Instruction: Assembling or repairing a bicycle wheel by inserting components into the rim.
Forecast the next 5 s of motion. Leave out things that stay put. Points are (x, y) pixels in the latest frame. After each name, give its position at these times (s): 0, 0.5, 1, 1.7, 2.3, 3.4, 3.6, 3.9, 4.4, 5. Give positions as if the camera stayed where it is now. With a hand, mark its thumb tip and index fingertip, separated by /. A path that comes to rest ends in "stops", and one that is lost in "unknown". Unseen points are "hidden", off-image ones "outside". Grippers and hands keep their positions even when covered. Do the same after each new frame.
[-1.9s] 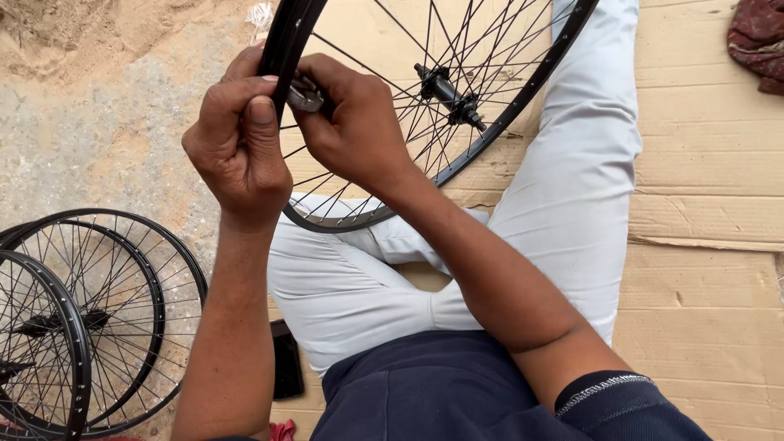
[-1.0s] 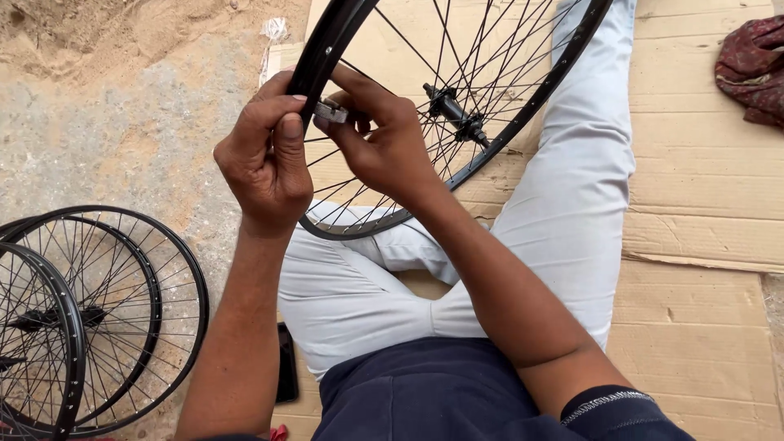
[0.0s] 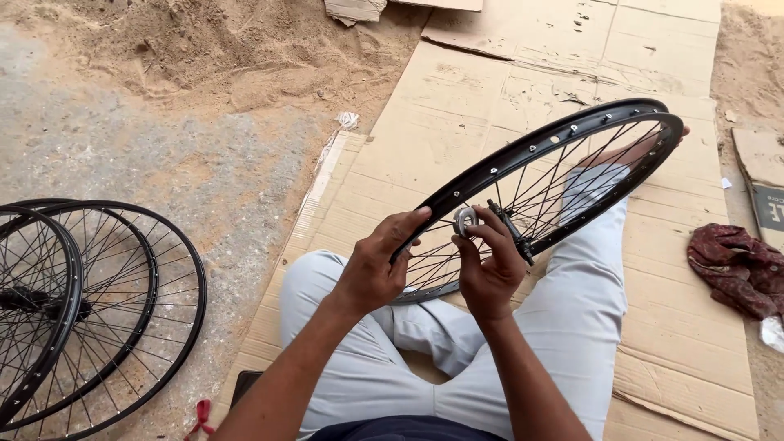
black spoked bicycle wheel: (521, 214) (511, 211) (497, 205) (500, 211) (509, 215) (523, 218) (522, 217) (530, 219) (560, 213) (604, 177)
round metal spoke wrench: (466, 222) (448, 209) (432, 203) (432, 201) (440, 205) (446, 206) (437, 208) (450, 206) hidden hidden
left hand: (405, 249)/(424, 206) (409, 245)/(427, 194) (400, 239)/(409, 186) (402, 234)/(414, 183) (408, 235)/(425, 185) (408, 237)/(427, 190) (407, 233)/(428, 187) (410, 237)/(435, 184) (618, 186)/(649, 118) (622, 203)/(644, 147)
right hand: (456, 236)/(469, 225) (449, 210)/(444, 191) (427, 220)/(432, 199) (423, 209)/(428, 195) (437, 207)/(440, 193) (441, 232)/(453, 207) (428, 204)/(431, 186) (441, 201)/(444, 183) (629, 103)/(616, 113) (620, 111)/(611, 115)

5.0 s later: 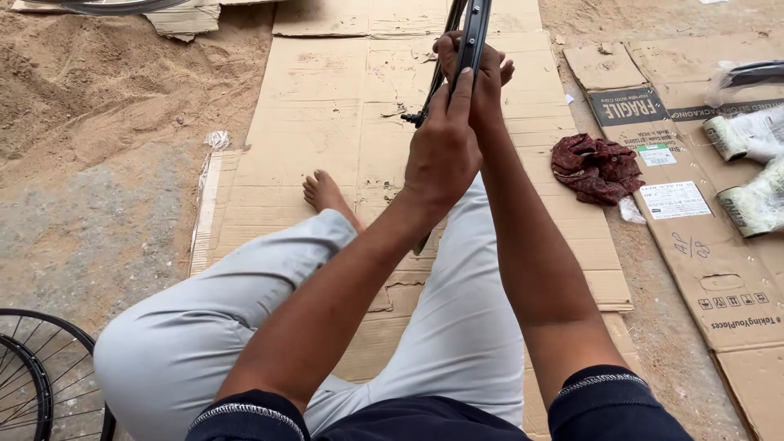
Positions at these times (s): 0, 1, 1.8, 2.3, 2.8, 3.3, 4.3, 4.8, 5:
black spoked bicycle wheel: (447, 104) (382, 188) (378, 191) (383, 194) (390, 197) (383, 193) (386, 220) (387, 215) (387, 214)
round metal spoke wrench: hidden (307, 228) (311, 242) (312, 238) (302, 238) (293, 238) (354, 266) (337, 272) (342, 268)
left hand: (466, 123)/(467, 67) (284, 271)/(274, 223) (294, 268)/(290, 226) (288, 264)/(288, 226) (273, 276)/(274, 233) (278, 276)/(268, 231) (291, 336)/(291, 317) unknown
right hand: (444, 39)/(439, 44) (312, 238)/(299, 210) (307, 265)/(302, 218) (299, 242)/(287, 216) (294, 255)/(294, 213) (291, 271)/(288, 212) (356, 272)/(353, 257) (334, 283)/(334, 257) (345, 290)/(345, 254)

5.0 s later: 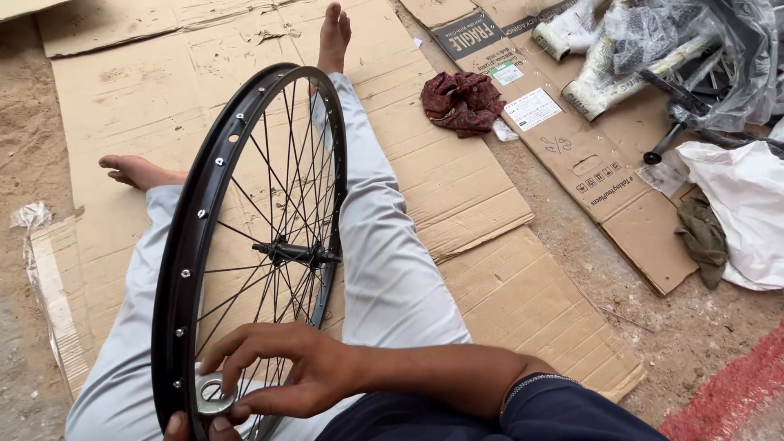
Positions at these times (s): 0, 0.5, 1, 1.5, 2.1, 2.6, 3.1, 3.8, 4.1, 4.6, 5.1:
black spoked bicycle wheel: (267, 246) (268, 238) (271, 245) (244, 264) (248, 257) (223, 256) (240, 265) (246, 254) (236, 254) (226, 262) (224, 248)
round metal spoke wrench: (214, 393) (197, 388) (185, 370) (138, 382) (171, 364) (193, 335) (110, 371) (115, 366) (105, 379) (122, 347) (137, 338)
right hand: (230, 416)/(210, 376) (204, 416)/(169, 373) (197, 389)/(174, 346) (156, 402)/(129, 365) (148, 380)/(136, 335) (192, 349)/(188, 312) (115, 369)/(89, 345) (120, 367)/(78, 337) (114, 382)/(77, 348) (134, 351)/(104, 325) (120, 360)/(92, 331)

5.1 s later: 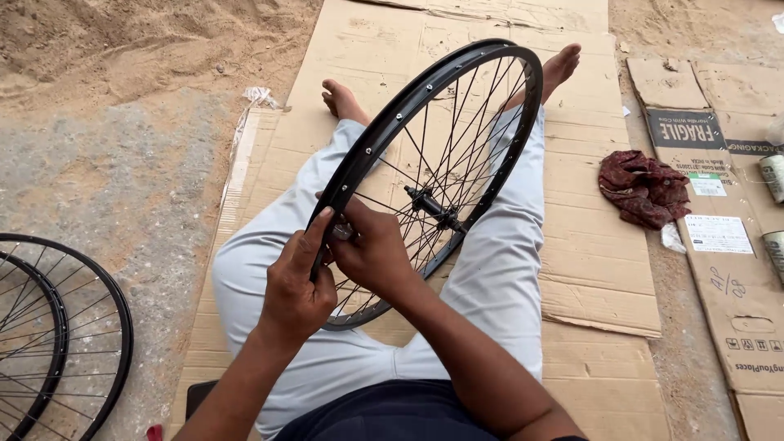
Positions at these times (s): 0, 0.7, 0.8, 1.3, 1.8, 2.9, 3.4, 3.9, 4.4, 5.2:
black spoked bicycle wheel: (431, 201) (437, 211) (439, 218) (424, 203) (424, 222) (428, 219) (435, 217) (439, 214) (437, 213) (420, 229)
round metal spoke wrench: (343, 229) (349, 241) (354, 235) (400, 213) (358, 234) (345, 235) (350, 229) (343, 228) (345, 225) (368, 219)
left hand: (313, 271)/(320, 216) (323, 272)/(332, 221) (327, 275)/(337, 220) (371, 276)/(354, 217) (329, 280)/(333, 224) (319, 269)/(322, 218) (317, 265)/(323, 214) (312, 264)/(324, 216) (311, 261)/(318, 212) (334, 266)/(338, 216)
right hand: (327, 236)/(323, 207) (335, 253)/(335, 226) (345, 261)/(347, 227) (403, 229)/(406, 202) (352, 247)/(355, 213) (336, 236)/(342, 205) (348, 247)/(356, 214) (337, 233)/(344, 205) (343, 247)/(349, 218) (381, 221)/(374, 211)

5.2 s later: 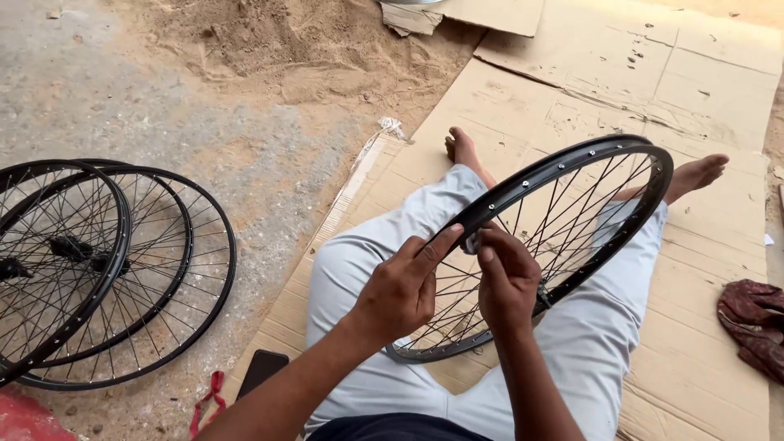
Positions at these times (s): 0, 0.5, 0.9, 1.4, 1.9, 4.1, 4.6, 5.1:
black spoked bicycle wheel: (529, 263) (532, 262) (536, 265) (541, 269) (538, 278) (570, 236) (554, 228) (589, 273)
round metal spoke wrench: (473, 243) (496, 253) (500, 253) (487, 263) hidden hidden hidden hidden
left hand: (434, 271)/(459, 225) (449, 286)/(481, 238) (451, 289)/(483, 241) (452, 286)/(481, 236) (463, 301)/(474, 241) (472, 178)/(463, 149) (448, 162)/(457, 140) (484, 188)/(494, 188)
right hand: (485, 248)/(480, 237) (473, 253)/(480, 227) (483, 257)/(488, 238) (491, 256)/(497, 228) (500, 260)/(501, 245) unknown

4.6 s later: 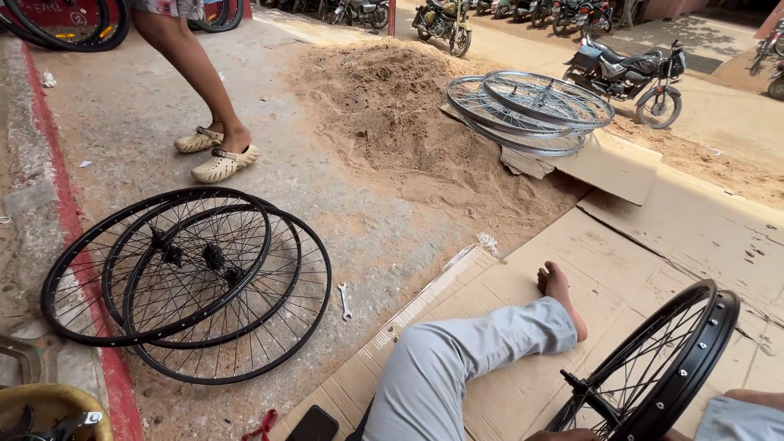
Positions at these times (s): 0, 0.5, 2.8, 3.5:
black spoked bicycle wheel: (631, 392) outside (665, 416) (655, 422)
left hand: (529, 283)/(541, 265) (568, 323)/(575, 326) outside outside

